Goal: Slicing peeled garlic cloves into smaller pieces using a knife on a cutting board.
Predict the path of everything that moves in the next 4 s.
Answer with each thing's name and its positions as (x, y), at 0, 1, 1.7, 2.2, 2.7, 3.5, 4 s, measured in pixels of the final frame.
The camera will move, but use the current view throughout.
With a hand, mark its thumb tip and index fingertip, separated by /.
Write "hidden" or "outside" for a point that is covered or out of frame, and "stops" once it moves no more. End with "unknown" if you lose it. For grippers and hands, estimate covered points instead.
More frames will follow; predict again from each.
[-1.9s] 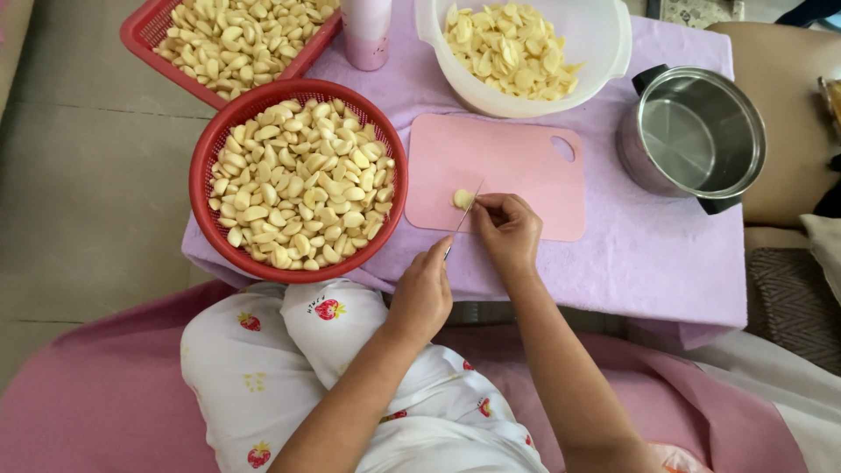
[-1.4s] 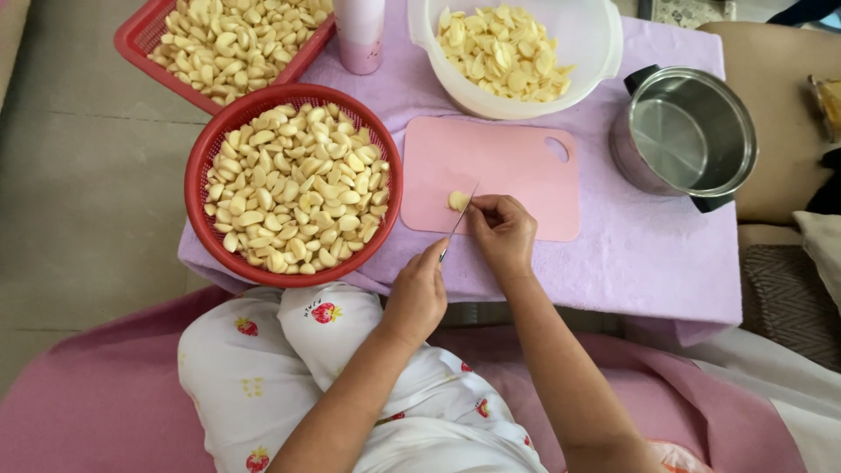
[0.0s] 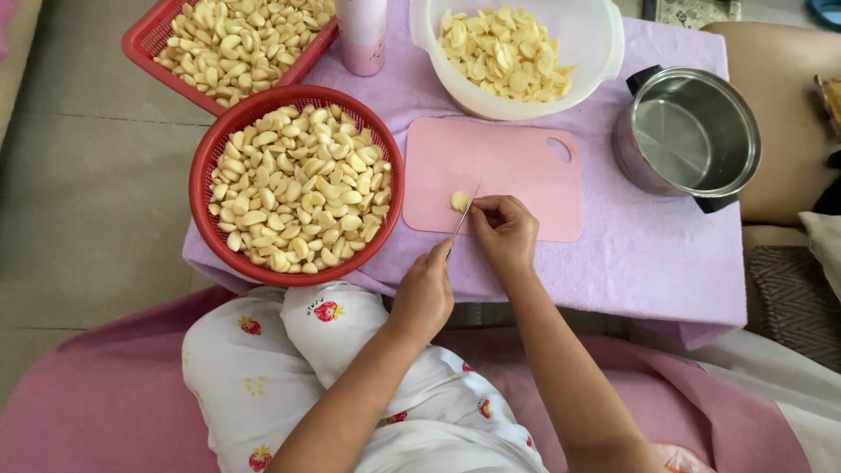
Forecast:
small knife with dark handle: (456, 230) (453, 230) (452, 240) (456, 235) (454, 240) (447, 222) (458, 213)
peeled garlic clove: (470, 205) (497, 196) (356, 14) hidden hidden hidden hidden
small stack of garlic slices: (460, 201) (460, 201) (460, 201) (460, 201) (460, 201) (458, 197) (557, 61)
right hand: (475, 209)/(478, 203) (506, 198)/(504, 187) (367, 20)/outside outside outside (451, 204)/(452, 188) (564, 77)/(553, 49)

